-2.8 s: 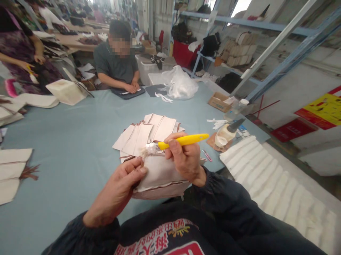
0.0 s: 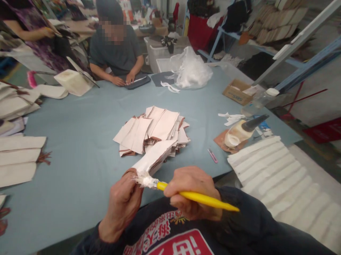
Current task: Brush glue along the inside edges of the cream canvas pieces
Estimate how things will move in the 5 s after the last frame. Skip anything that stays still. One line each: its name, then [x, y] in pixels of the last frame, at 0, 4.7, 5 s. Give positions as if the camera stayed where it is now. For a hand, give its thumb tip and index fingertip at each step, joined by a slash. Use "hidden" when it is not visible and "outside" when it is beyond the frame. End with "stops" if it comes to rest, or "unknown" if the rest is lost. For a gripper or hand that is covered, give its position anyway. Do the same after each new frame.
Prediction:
yellow-handled glue brush: [181, 193] [182, 103] [179, 102]
left hand: [147, 183]/[141, 196] [158, 156]/[160, 146] [158, 164]/[161, 152]
right hand: [168, 206]/[160, 200] [192, 98]/[185, 104] [187, 94]/[183, 102]

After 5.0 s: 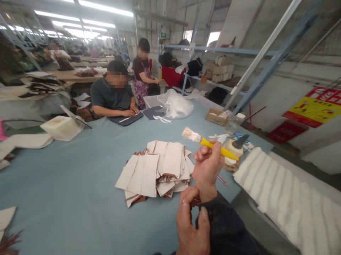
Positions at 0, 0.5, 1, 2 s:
yellow-handled glue brush: [210, 145] [231, 162] [254, 166] [244, 196]
cream canvas piece with brown lining: [139, 174] [140, 171] [139, 174] [187, 185]
left hand: [200, 207]/[197, 192] [158, 165]/[152, 163] [133, 166]/[136, 173] [180, 168]/[176, 164]
right hand: [219, 141]/[210, 143] [233, 157]/[227, 161] [249, 163]/[241, 163] [233, 193]/[230, 189]

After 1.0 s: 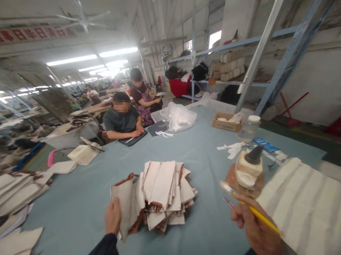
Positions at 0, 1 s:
yellow-handled glue brush: [249, 208] [242, 253]
cream canvas piece with brown lining: [126, 204] [172, 222]
left hand: [118, 196]/[122, 203] [166, 198]/[164, 192]
right hand: [240, 202]/[233, 199] [224, 245]/[224, 237]

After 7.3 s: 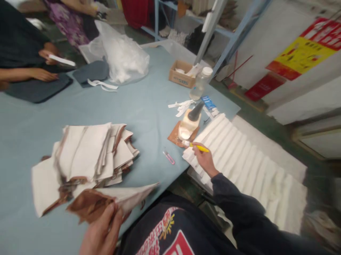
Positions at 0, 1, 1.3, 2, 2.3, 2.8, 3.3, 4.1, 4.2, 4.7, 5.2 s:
yellow-handled glue brush: [196, 147] hidden hidden outside outside outside hidden hidden hidden hidden hidden
cream canvas piece with brown lining: [115, 200] outside outside outside outside outside outside outside outside outside outside
left hand: [122, 216]/[123, 214] outside outside outside outside outside outside outside outside outside outside

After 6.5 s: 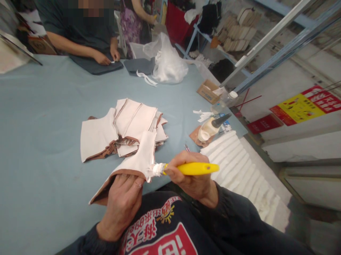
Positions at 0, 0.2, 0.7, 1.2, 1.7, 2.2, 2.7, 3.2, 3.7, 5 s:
yellow-handled glue brush: [178, 169] [174, 190] [163, 136] [165, 124] [162, 178] [166, 183] [184, 163] [185, 159] [173, 172] [187, 140]
cream canvas piece with brown lining: [132, 168] [134, 165] [141, 169] [144, 165] [126, 174] [134, 173] [151, 174] [159, 181] [151, 191] [165, 174]
left hand: [138, 181]/[149, 179] [139, 179]/[149, 177] [131, 164]/[135, 166] unknown
right hand: [162, 168]/[168, 177] [156, 185]/[164, 191] [160, 135]/[154, 132] [165, 119]/[160, 123] [160, 171]/[154, 180] [163, 171]/[158, 180] [187, 152]/[177, 164] [181, 158]/[172, 160] [165, 170]/[160, 170] [183, 141]/[176, 140]

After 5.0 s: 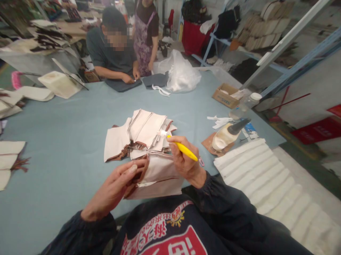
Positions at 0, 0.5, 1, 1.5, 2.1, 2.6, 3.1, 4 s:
yellow-handled glue brush: [177, 145] [188, 134] [173, 166] [174, 155] [163, 159] [171, 145] stops
cream canvas piece with brown lining: [157, 176] [163, 166] [152, 164] [151, 162] [147, 163] [158, 166] [165, 170] [162, 173]
left hand: [140, 168]/[149, 165] [152, 175]/[156, 177] [145, 175]/[150, 175] [141, 175]/[147, 171] [142, 171]/[148, 170] [148, 158]/[150, 159] [154, 161]/[152, 165] [151, 164]/[150, 165]
right hand: [173, 145]/[167, 144] [187, 130]/[180, 134] [167, 160]/[163, 165] [169, 155]/[164, 161] [160, 151]/[157, 160] [172, 141]/[168, 149] unknown

